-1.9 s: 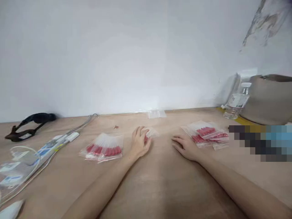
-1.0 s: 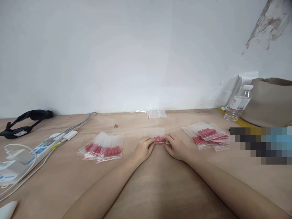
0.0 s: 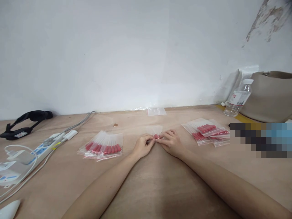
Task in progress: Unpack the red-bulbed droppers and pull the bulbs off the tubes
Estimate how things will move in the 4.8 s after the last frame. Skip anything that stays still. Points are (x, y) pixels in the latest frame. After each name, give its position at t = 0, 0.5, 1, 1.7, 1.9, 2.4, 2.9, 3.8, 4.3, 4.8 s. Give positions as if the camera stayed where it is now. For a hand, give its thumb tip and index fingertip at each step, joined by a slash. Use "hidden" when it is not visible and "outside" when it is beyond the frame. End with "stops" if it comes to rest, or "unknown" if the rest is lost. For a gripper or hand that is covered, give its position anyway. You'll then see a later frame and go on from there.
clear zip bag of droppers: (155, 133) (155, 133) (152, 135) (154, 140) (154, 139) (155, 139) (155, 139) (149, 133) (151, 135) (152, 137)
bunch of red-bulbed droppers: hidden hidden hidden hidden hidden (160, 136) (164, 132) (179, 128) (178, 132) (180, 131)
left hand: (155, 139)/(157, 142) (155, 140)/(156, 142) (147, 134)/(148, 136) (154, 143)/(155, 136) (154, 143)/(155, 135) (154, 142)/(154, 135) (153, 141)/(151, 135) (147, 139)/(144, 133) (150, 142)/(150, 133) (149, 140)/(153, 134)
right hand: (159, 141)/(155, 141) (159, 140)/(156, 141) (157, 146)/(156, 148) (164, 140)/(160, 137) (162, 141)/(157, 137) (160, 141)/(161, 138) (163, 135)/(163, 134) (179, 129)/(179, 128) (176, 135)/(175, 133) (159, 138)/(155, 136)

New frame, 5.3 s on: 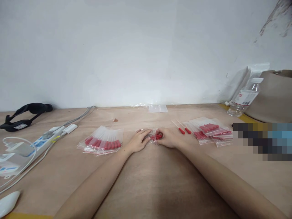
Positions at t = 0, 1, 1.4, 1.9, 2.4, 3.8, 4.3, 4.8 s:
clear zip bag of droppers: (152, 136) (154, 136) (149, 132) (148, 131) (144, 140) (120, 128) stops
clear zip bag of droppers: (112, 141) (112, 141) (112, 141) (112, 141) (112, 141) (132, 146) (155, 134) (154, 133)
bunch of red-bulbed droppers: (158, 136) (166, 131) (187, 122) (186, 129) hidden hidden (188, 131) (188, 131)
left hand: (150, 138)/(153, 130) (150, 139)/(153, 131) (147, 136)/(146, 133) (150, 136)/(152, 130) (145, 132)/(145, 129) (134, 158)/(139, 157) (163, 146)/(165, 142) (155, 140)/(157, 145)
right hand: (157, 142)/(156, 138) (166, 134)/(163, 131) (187, 124)/(186, 120) (181, 131)/(181, 126) (176, 133)/(177, 129) (172, 139)/(171, 140) (166, 143)/(161, 144) (166, 143)/(162, 143)

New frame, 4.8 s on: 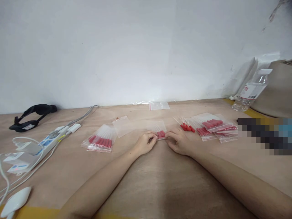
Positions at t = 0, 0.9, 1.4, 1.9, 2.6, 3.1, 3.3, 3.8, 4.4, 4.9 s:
clear zip bag of droppers: (156, 130) (156, 130) (155, 132) (157, 137) (157, 138) (157, 138) (157, 137) (157, 136) (154, 131) (154, 131)
bunch of red-bulbed droppers: hidden hidden hidden hidden hidden hidden (162, 137) (166, 134) (180, 124) (177, 125)
left hand: (157, 137)/(159, 142) (159, 140)/(161, 141) (153, 132)/(154, 134) (157, 144)/(159, 131) (157, 144)/(158, 135) (156, 143)/(157, 132) (157, 143)/(157, 132) (156, 142)/(157, 131) (151, 133)/(152, 131) (151, 134)/(152, 131)
right hand: (168, 140)/(164, 140) (163, 139)/(162, 141) (160, 143)/(160, 145) (168, 136)/(169, 138) (164, 139)/(162, 137) (162, 142)/(162, 139) (161, 141)/(162, 138) (164, 137)/(163, 134) (177, 127)/(175, 125) (175, 128)/(176, 130)

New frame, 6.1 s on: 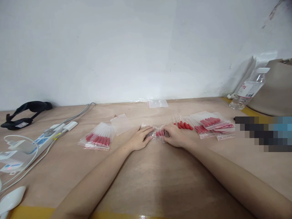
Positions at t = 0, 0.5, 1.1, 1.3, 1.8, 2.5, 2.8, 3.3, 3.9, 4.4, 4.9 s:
clear zip bag of droppers: (155, 133) (153, 128) (153, 128) (153, 128) (152, 129) (147, 142) (121, 123) stops
bunch of red-bulbed droppers: (159, 133) (181, 115) (180, 122) (180, 124) (181, 124) (181, 124) hidden hidden hidden hidden hidden
single red-bulbed dropper: hidden hidden (162, 102) (162, 102) (162, 102) (162, 102) (162, 102) (162, 102) (153, 105) (158, 124) (171, 122)
left hand: (152, 137)/(156, 129) (150, 134)/(148, 128) (152, 135)/(153, 127) (152, 135)/(153, 128) (153, 138)/(153, 129) (147, 136)/(146, 133) (123, 122)/(121, 119) (131, 122)/(126, 118) (142, 127)/(140, 122) (158, 128)/(160, 124) (170, 123)/(171, 121)
right hand: (162, 136)/(162, 135) (181, 118)/(180, 114) (179, 123)/(175, 122) (177, 124)/(175, 122) (158, 141)/(154, 133) (152, 130)/(150, 126) (167, 114)/(166, 114) (168, 110)/(169, 109) (162, 109)/(164, 108) (173, 120)/(172, 119) (176, 131)/(175, 132)

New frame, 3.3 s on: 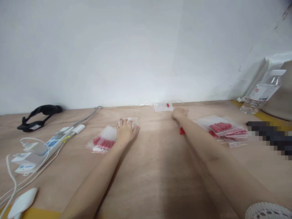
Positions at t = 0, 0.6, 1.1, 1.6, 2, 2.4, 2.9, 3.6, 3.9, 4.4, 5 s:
clear zip bag of droppers: (106, 139) (106, 139) (106, 139) (106, 139) (106, 139) (108, 141) (125, 139) (158, 136) stops
single red-bulbed dropper: (168, 105) (159, 109) (165, 129) (178, 127) stops
left hand: (137, 126)/(132, 122) (148, 131)/(146, 126) (164, 132)/(166, 128) (177, 127)/(178, 125) (143, 140)/(145, 135) (109, 137)/(104, 133) unknown
right hand: (174, 114)/(175, 112) (168, 113)/(170, 112) (180, 124)/(179, 124) (184, 136)/(182, 137) (182, 138)/(181, 139) (172, 137)/(172, 136) (168, 143)/(165, 139) (167, 144)/(165, 146) stops

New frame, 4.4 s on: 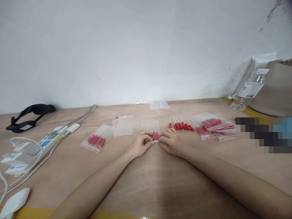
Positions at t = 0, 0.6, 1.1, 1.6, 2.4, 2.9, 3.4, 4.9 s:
clear zip bag of droppers: (151, 132) (151, 132) (151, 132) (151, 132) (155, 148) (152, 145) (150, 143) (151, 140)
bunch of red-bulbed droppers: hidden hidden hidden hidden hidden hidden (156, 141) (168, 123)
left hand: (154, 142)/(153, 143) (154, 143)/(153, 143) (155, 142)/(155, 141) (154, 140)/(155, 142) (152, 143)/(155, 137) (155, 153)/(155, 137) (156, 149)/(155, 136) (153, 147)/(152, 136)
right hand: (160, 140)/(160, 143) (160, 140)/(160, 142) (160, 139)/(160, 143) (159, 140)/(157, 143) (166, 147)/(166, 149) (161, 142)/(156, 142) (158, 146)/(156, 144) (169, 128)/(164, 125)

